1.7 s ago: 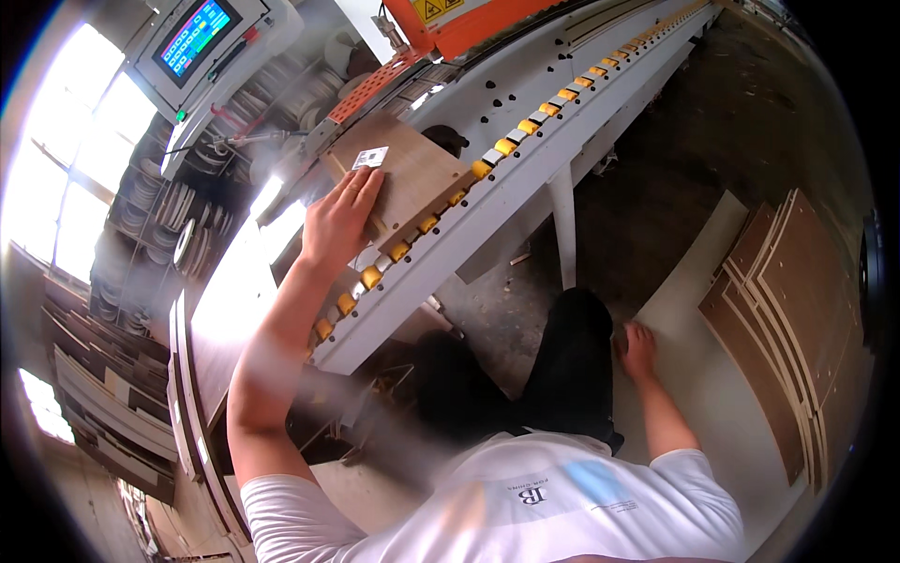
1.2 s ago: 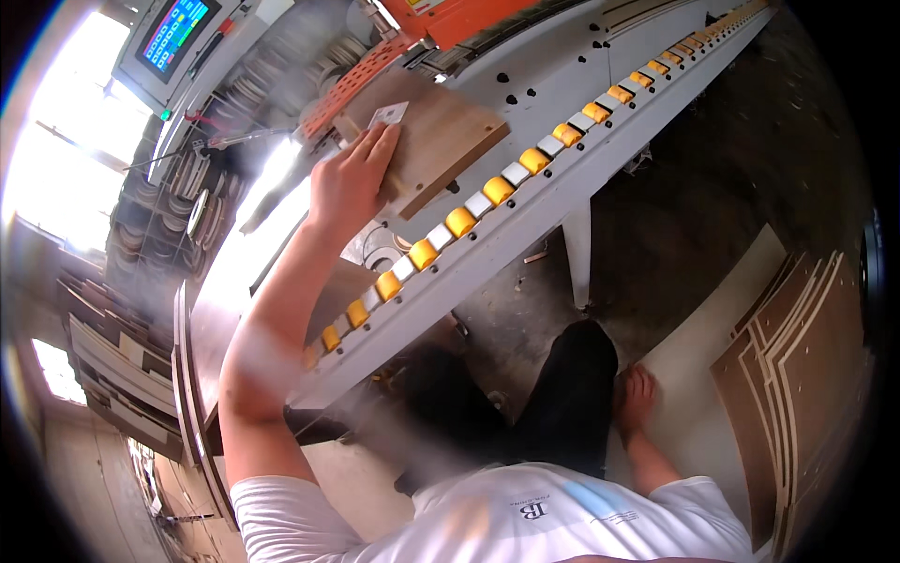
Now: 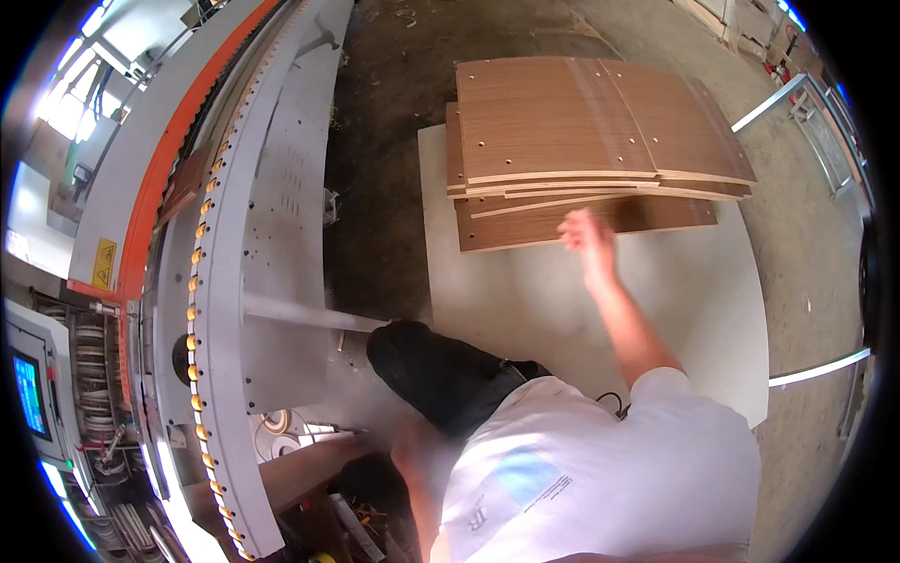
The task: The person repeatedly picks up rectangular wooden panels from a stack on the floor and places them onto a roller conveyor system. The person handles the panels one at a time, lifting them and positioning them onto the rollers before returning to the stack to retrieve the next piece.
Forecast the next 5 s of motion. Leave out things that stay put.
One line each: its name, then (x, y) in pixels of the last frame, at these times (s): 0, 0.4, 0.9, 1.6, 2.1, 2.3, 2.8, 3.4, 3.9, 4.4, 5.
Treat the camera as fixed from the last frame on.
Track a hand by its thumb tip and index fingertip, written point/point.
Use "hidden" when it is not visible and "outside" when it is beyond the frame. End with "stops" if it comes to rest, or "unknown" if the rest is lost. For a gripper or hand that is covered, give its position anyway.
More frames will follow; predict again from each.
large brown wooden panel with drilled holes: (546, 118) (534, 116) (545, 119) (489, 231) (363, 283) (281, 355) (204, 436) (172, 455) (161, 398) (169, 309) (171, 174)
left hand: (415, 430)/(411, 423) (431, 423)/(427, 417) (436, 418)/(430, 411) (482, 335)/(492, 320) (404, 433)/(400, 399) (344, 490)/(335, 456) outside/(289, 523) (238, 495)/(210, 493) (219, 432)/(193, 431) (206, 377)/(178, 368) (435, 421)/(428, 413)
right hand: (584, 214)/(570, 219) (632, 156)/(624, 165) (639, 172)/(636, 181) (500, 341)/(487, 342) (511, 295)/(486, 276) (419, 328)/(396, 306) (217, 415)/(233, 399) (411, 370)/(391, 348) (412, 372)/(390, 349) (430, 373)/(415, 351) (592, 137)/(616, 123)

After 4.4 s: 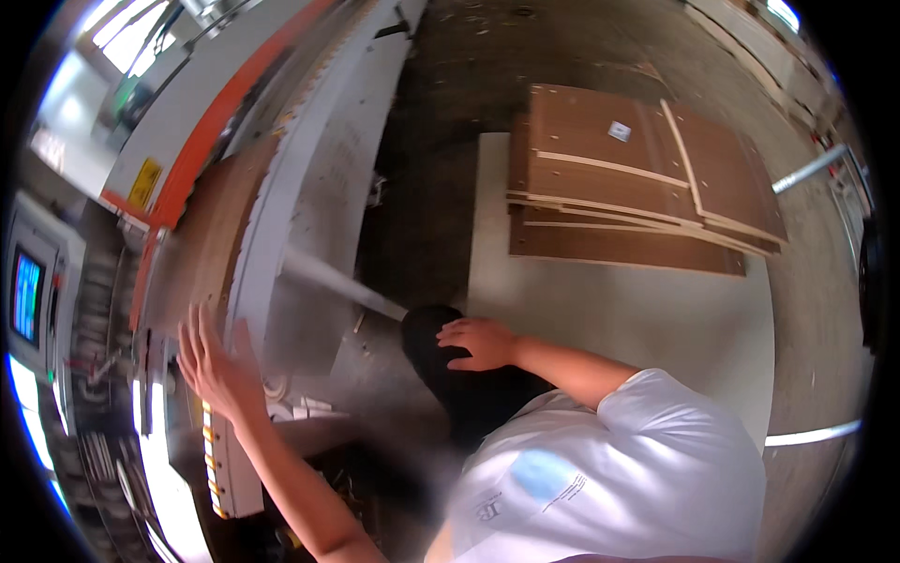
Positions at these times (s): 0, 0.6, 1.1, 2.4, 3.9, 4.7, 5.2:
large brown wooden panel with drilled holes: (211, 239) (253, 102) (253, 102) (253, 102) hidden hidden hidden
narrow brown wooden panel with white label: (605, 132) (606, 128) (581, 147) (313, 290) (200, 255) (229, 159) (229, 159)
large brown wooden panel with white label: (598, 184) (598, 184) (598, 184) (598, 184) (598, 184) (600, 149) (576, 178)
left hand: (229, 322)/(201, 306) (445, 419)/(439, 410) (442, 413)/(439, 405) (391, 439)/(351, 421) (221, 295)/(205, 282) (420, 416)/(417, 410) (440, 416)/(437, 408)
right hand: (454, 369)/(443, 344) (645, 169)/(669, 160) (586, 232)/(602, 205) (415, 307)/(394, 286) (447, 371)/(443, 363) (682, 203)/(674, 212) (603, 257)/(586, 256)

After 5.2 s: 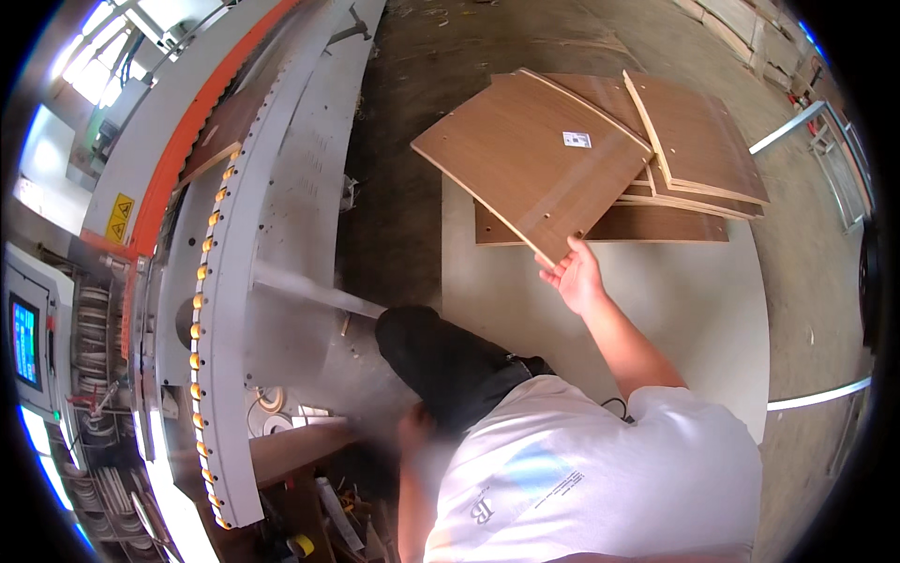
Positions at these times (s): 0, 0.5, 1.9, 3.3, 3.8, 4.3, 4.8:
large brown wooden panel with white label: (534, 159) (526, 181) (147, 491) (194, 164) stops
narrow brown wooden panel with white label: (593, 96) (593, 96) (593, 96) (593, 96) (559, 108) (539, 141) (528, 165)
left hand: (429, 411)/(425, 403) (431, 410)/(427, 402) (246, 509)/(227, 507) (324, 388)/(310, 370) (427, 418)/(422, 409) (431, 414)/(424, 403) (437, 412)/(431, 401)
right hand: (570, 236)/(554, 237) (583, 219)/(573, 212) (238, 419)/(253, 414) (549, 180)/(556, 169) (602, 143)/(626, 136) (604, 177)/(612, 182) (579, 207)/(570, 204)

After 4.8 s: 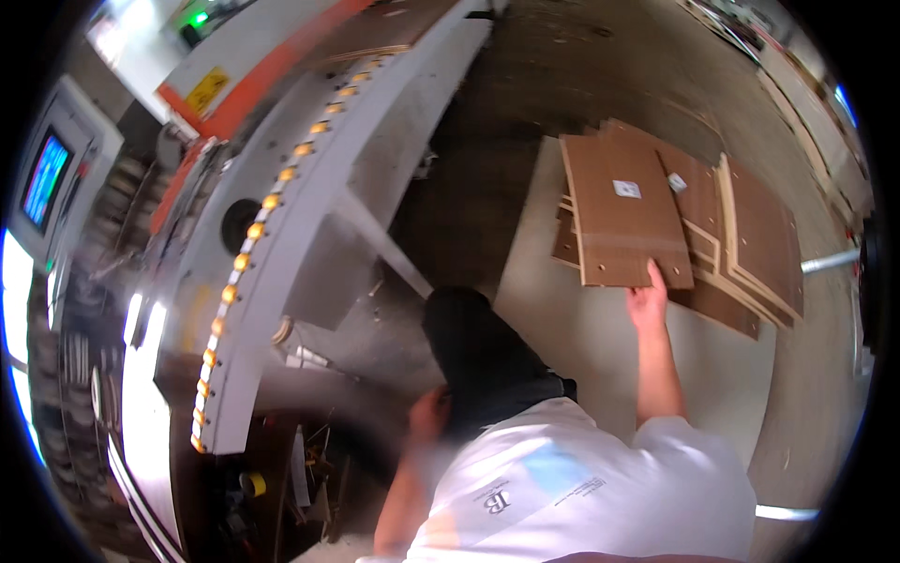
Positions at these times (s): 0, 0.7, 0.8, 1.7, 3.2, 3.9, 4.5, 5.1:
narrow brown wooden panel with white label: (626, 208) (412, 209) (314, 261) (147, 329) (428, 50) stops
narrow brown wooden panel with white label: (683, 180) (683, 180) (683, 180) (683, 180) (657, 184) (627, 214) (442, 226) (183, 349)
left hand: (449, 401)/(447, 389) (440, 402)/(412, 381) (415, 401)/(385, 377) (234, 355)/(212, 344) (441, 402)/(438, 390) (447, 400)/(445, 386) (468, 389)/(457, 363) (263, 400)/(240, 386)
right hand: (653, 263)/(645, 258) (521, 273)/(495, 264) (452, 288)/(427, 273) (383, 307)/(375, 327) (677, 230)/(697, 229) (654, 265)/(646, 261) (555, 278)/(532, 270) (279, 277)/(284, 277)

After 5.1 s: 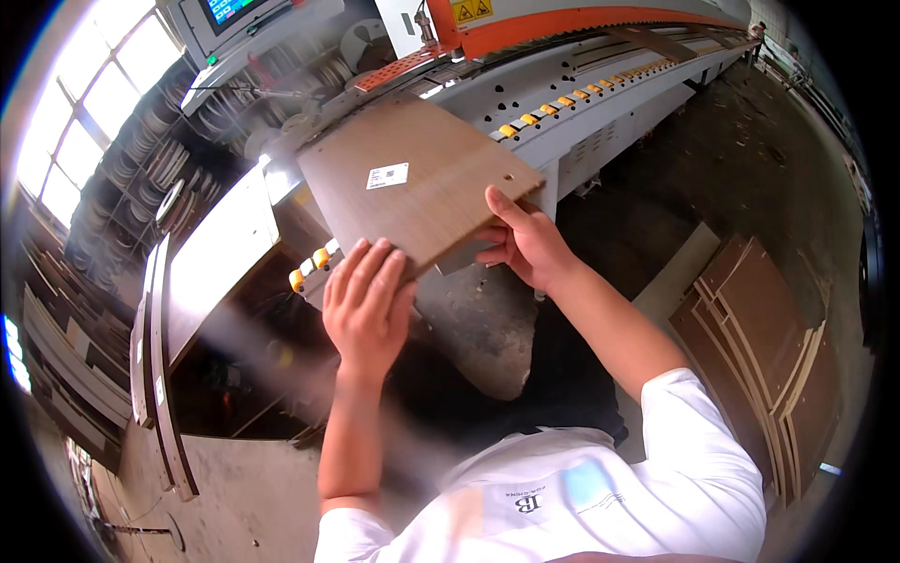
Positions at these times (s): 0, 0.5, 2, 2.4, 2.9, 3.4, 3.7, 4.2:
narrow brown wooden panel with white label: (415, 180) (427, 128) (702, 110) (702, 110) (702, 110) (702, 110) (702, 110) hidden
narrow plain brown wooden panel: (764, 312) (764, 312) (763, 322) (755, 311) (730, 335) (649, 244) (521, 200) (426, 169)
left hand: (407, 282)/(397, 256) (390, 218)/(383, 194) (504, 379)/(505, 371) (507, 386)/(510, 377) (513, 387)/(514, 380) (569, 386)/(570, 347) (518, 354)/(508, 326) (409, 269)/(391, 243)
right hand: (492, 191)/(478, 196) (548, 302)/(540, 305) (772, 397)/(755, 408) (734, 374)/(726, 378) (721, 389)/(718, 381) (680, 333)/(667, 316) (592, 283)/(573, 268) (502, 189)/(464, 212)

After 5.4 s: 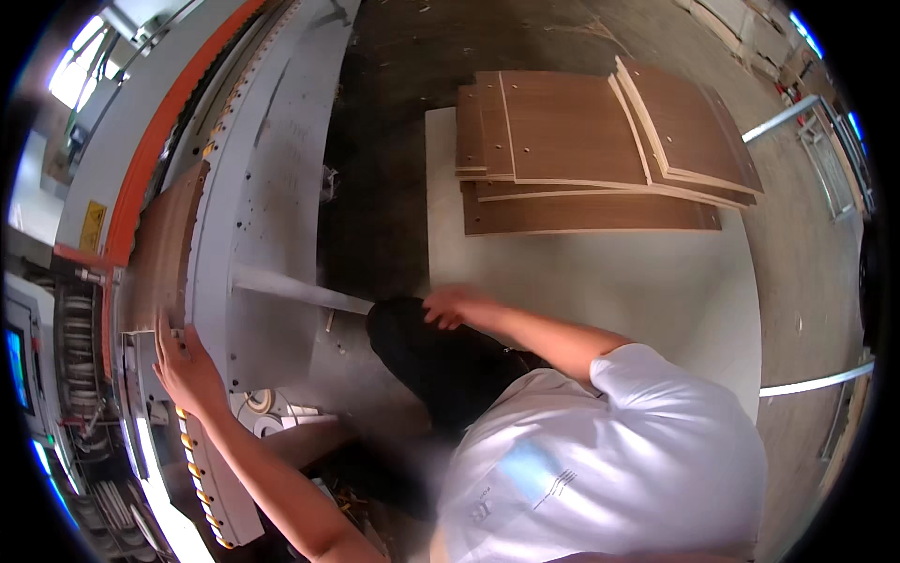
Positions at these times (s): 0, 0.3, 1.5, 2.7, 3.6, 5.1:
narrow plain brown wooden panel: (162, 253) (170, 216) (170, 216) hidden hidden hidden
square brown wooden panel with pale stripe: (689, 124) (689, 124) (689, 124) (686, 133) (683, 128) (214, 405)
left hand: (184, 327)/(163, 315) (295, 370)/(283, 356) (412, 414)/(407, 409) (402, 411)/(398, 408) (423, 410)/(418, 403) (340, 515)/(313, 534)
right hand: (435, 297)/(430, 307) (586, 206)/(574, 215) (638, 168)/(632, 170) (671, 195)/(662, 198) (688, 165)/(681, 165) (313, 369)/(296, 369)

